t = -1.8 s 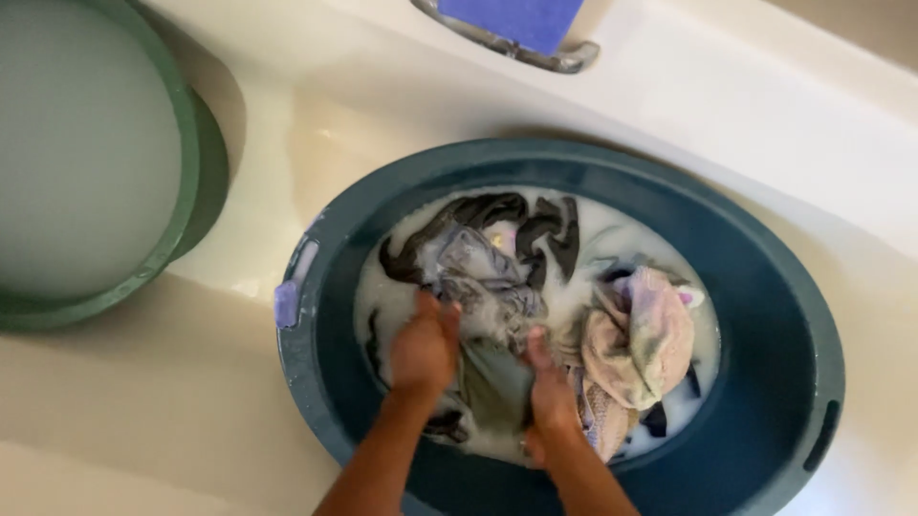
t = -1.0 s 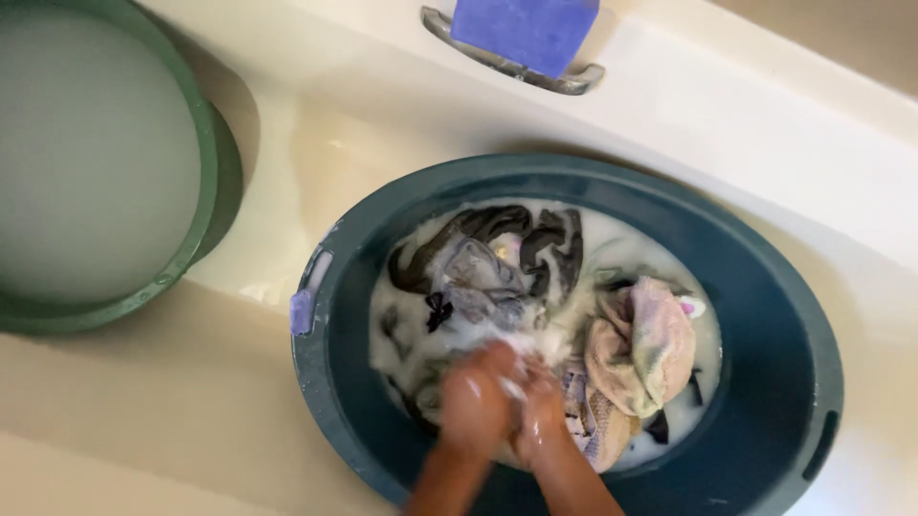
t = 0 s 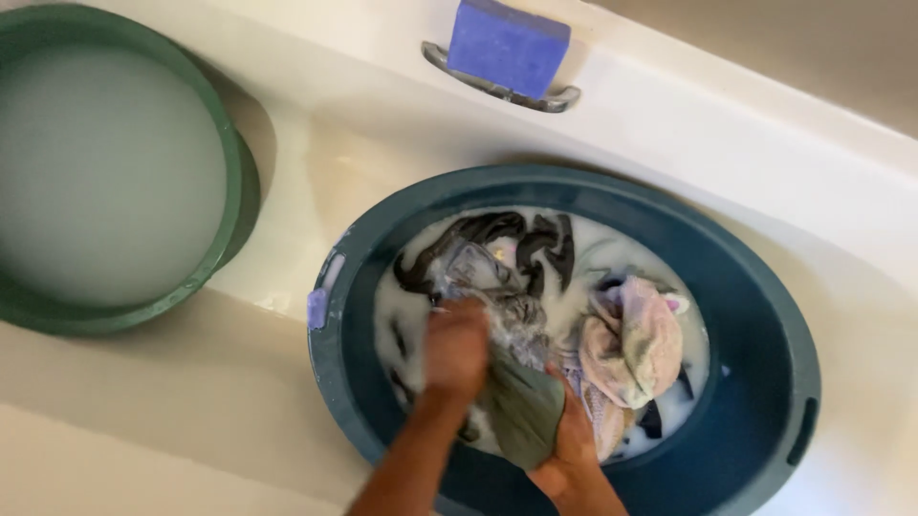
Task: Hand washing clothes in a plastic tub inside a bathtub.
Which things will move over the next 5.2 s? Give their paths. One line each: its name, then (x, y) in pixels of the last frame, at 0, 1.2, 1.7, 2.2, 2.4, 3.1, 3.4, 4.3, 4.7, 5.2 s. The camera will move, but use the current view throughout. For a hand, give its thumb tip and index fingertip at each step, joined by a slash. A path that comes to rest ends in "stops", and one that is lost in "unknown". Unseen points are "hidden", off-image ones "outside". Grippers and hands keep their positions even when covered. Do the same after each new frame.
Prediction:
olive green garment: (519, 404) (498, 377) (483, 371) (522, 392) (492, 355) (516, 376) (521, 387) (526, 395) (532, 423) (545, 423)
left hand: (494, 328)/(488, 337) (472, 357)/(491, 339) (512, 358)/(510, 355) (514, 361)/(513, 364) (436, 314)/(428, 317) (494, 388)/(522, 389) (510, 370)/(514, 375) (575, 494)/(576, 460) (470, 362)/(472, 370) (516, 415)/(515, 390)
right hand: (548, 370)/(519, 366) (505, 346)/(501, 336) (555, 356)/(532, 359) (552, 355)/(536, 360) (556, 359)/(550, 357) (529, 358)/(517, 355) (541, 363)/(517, 367) (568, 431)/(551, 430) (579, 409)/(548, 398) (602, 434)/(580, 414)

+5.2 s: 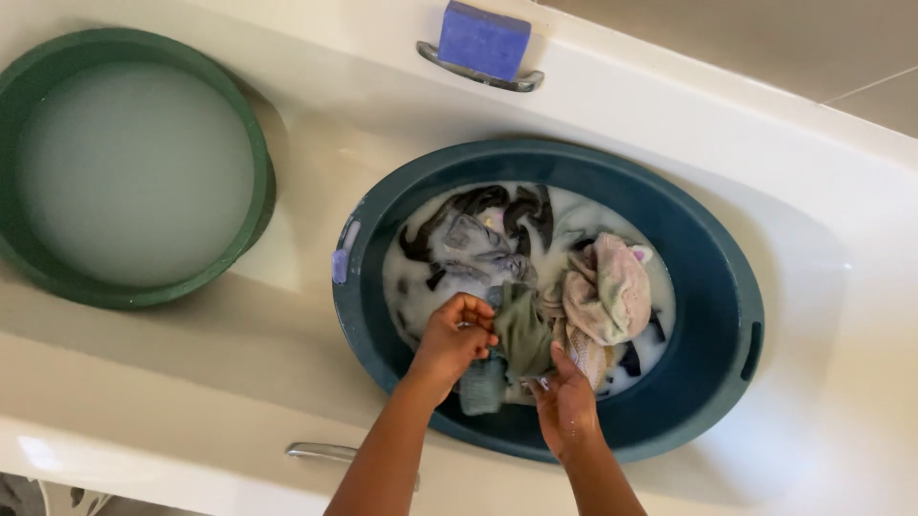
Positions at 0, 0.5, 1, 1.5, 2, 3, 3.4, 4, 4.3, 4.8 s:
olive green garment: (514, 341) (521, 342) (510, 313) (500, 325) (501, 348) (500, 302) (490, 259) (495, 248) (489, 317) (442, 313)
large purple soap bar: (483, 40) (483, 40) (483, 40) (483, 40) (483, 40) (483, 40) (483, 40) (482, 65) (517, 211) (510, 252)
left hand: (488, 333)/(487, 316) (502, 376)/(492, 334) (537, 364)/(524, 340) (465, 354)/(456, 354) (491, 336)/(494, 312) (500, 259)/(494, 247) (478, 163)/(483, 130) (457, 71)/(482, 16) (528, 219)/(496, 164) (534, 264)/(510, 235)
right hand: (560, 347)/(544, 337) (581, 343)/(556, 327) (541, 320)/(523, 319) (513, 360)/(517, 327) (534, 400)/(515, 367) (555, 278)/(548, 287) (557, 169)/(537, 174) (551, 172)/(536, 173) (543, 211)/(514, 210) (534, 282)/(508, 270)

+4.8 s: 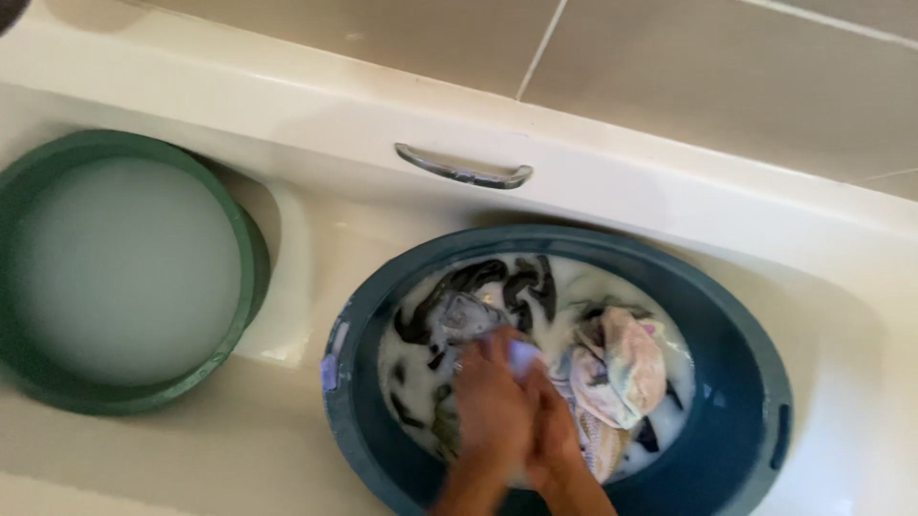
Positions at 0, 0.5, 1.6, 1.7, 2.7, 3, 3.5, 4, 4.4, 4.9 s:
olive green garment: (450, 416) (513, 391) (475, 381) (467, 393) (497, 395) (489, 394) (494, 407) (465, 389) (556, 370) (480, 393)
large purple soap bar: (519, 355) (481, 387) (542, 342) (542, 342) (542, 342) (542, 342) (542, 342) (548, 330) (503, 387) (558, 402)
left hand: (546, 373)/(518, 337) (497, 374)/(483, 371) (465, 339)/(454, 331) (462, 347)/(453, 339) (468, 361)/(474, 364) (422, 360)/(438, 354) (487, 360)/(491, 340) (542, 342)/(537, 300) (522, 366)/(499, 343) (568, 419)/(552, 371)
right hand: (548, 376)/(518, 362) (547, 378)/(520, 370) (490, 341)/(498, 342) (485, 344)/(495, 338) (505, 360)/(504, 363) (539, 352)/(520, 353) (515, 365)/(501, 369) (530, 405)/(522, 401) (569, 395)/(564, 374) (566, 372)/(541, 371)

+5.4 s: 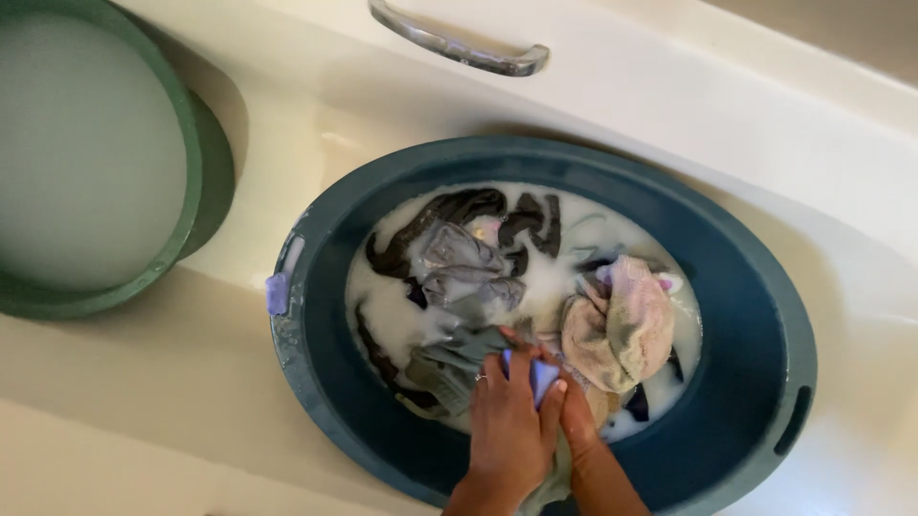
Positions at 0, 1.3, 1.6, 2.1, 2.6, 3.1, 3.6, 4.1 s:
olive green garment: (459, 367) (491, 300) (554, 300) (534, 297) (531, 286) (531, 288) (530, 290) (539, 310)
large purple soap bar: (534, 376) (467, 375) (506, 357) (519, 389) (527, 361) (549, 373) (535, 366) (492, 326)
left hand: (553, 375)/(520, 340) (486, 409)/(478, 346) (507, 388)/(500, 314) (532, 425)/(516, 352) (556, 373)/(524, 332) (565, 380)/(541, 342) (553, 377)/(528, 335) (518, 339)/(493, 315)
right hand: (547, 352)/(509, 351) (542, 316)/(528, 317) (619, 345)/(600, 314) (552, 330)/(503, 316) (580, 360)/(521, 329) (532, 346)/(502, 322) (545, 366)/(514, 341) (532, 378)/(506, 357)

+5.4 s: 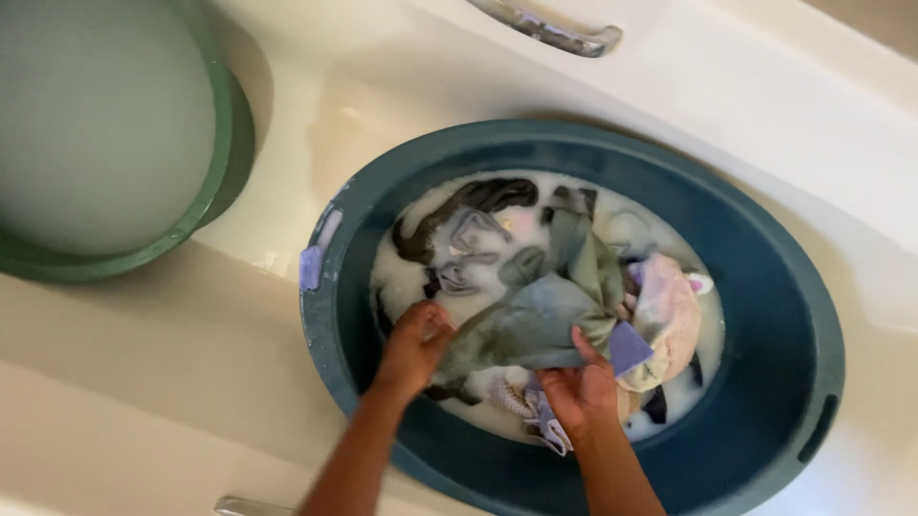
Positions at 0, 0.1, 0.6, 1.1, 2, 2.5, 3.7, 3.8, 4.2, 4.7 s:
olive green garment: (545, 308) (555, 305) (554, 292) (553, 289) (530, 311) (548, 303) (544, 299) (537, 292) (542, 291) (543, 305)
left hand: (455, 329)/(445, 323) (473, 342)/(455, 316) (471, 334)/(467, 315) (500, 338)/(505, 344) (445, 295)/(436, 294) (465, 355)/(476, 329) (471, 299)/(466, 306) (441, 294)/(435, 292) (450, 343)/(458, 314) (540, 396)/(522, 369)
right hand: (582, 330)/(568, 315) (575, 329)/(565, 318) (527, 324)/(508, 335) (555, 327)/(530, 340) (541, 330)/(518, 339) (517, 354)/(515, 355) (539, 324)/(512, 326) (544, 326)/(519, 332) (500, 354)/(497, 350) (511, 342)/(490, 343)

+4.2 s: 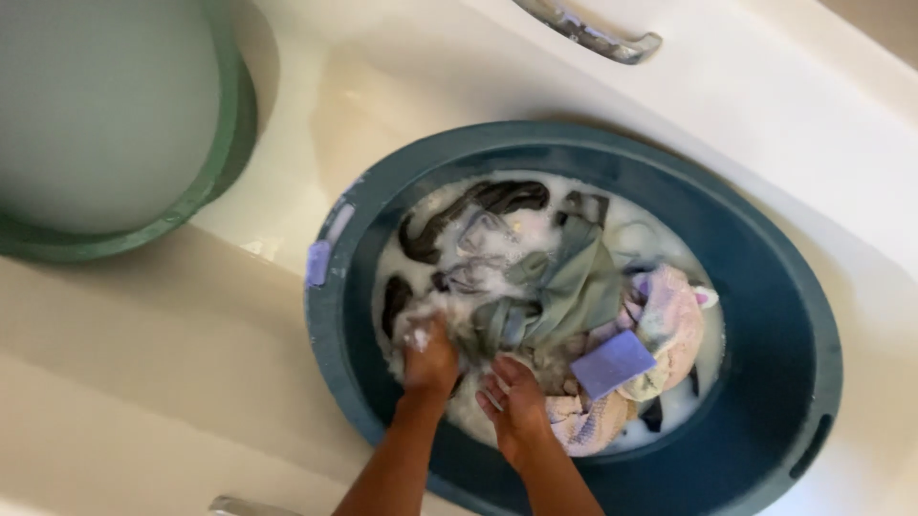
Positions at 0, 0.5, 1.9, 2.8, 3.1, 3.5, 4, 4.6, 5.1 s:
olive green garment: (552, 301) (555, 316) (547, 311) (535, 333) (546, 317) (545, 315) (549, 313) (541, 333) (518, 348)
left hand: (458, 348)/(466, 319) (552, 407)/(534, 380) (512, 347)/(510, 346) (541, 437)/(543, 409) (509, 348)/(511, 348) (563, 383)/(562, 378) (479, 356)/(482, 337) (558, 442)/(560, 426) (522, 354)/(500, 314)
right hand: (506, 361)/(502, 356) (519, 350)/(497, 350) (558, 335)/(535, 328) (533, 334)/(508, 345) (540, 343)/(520, 336) (560, 363)/(529, 346) (547, 347)/(545, 348) (525, 343)/(508, 354) (528, 364)/(512, 360)

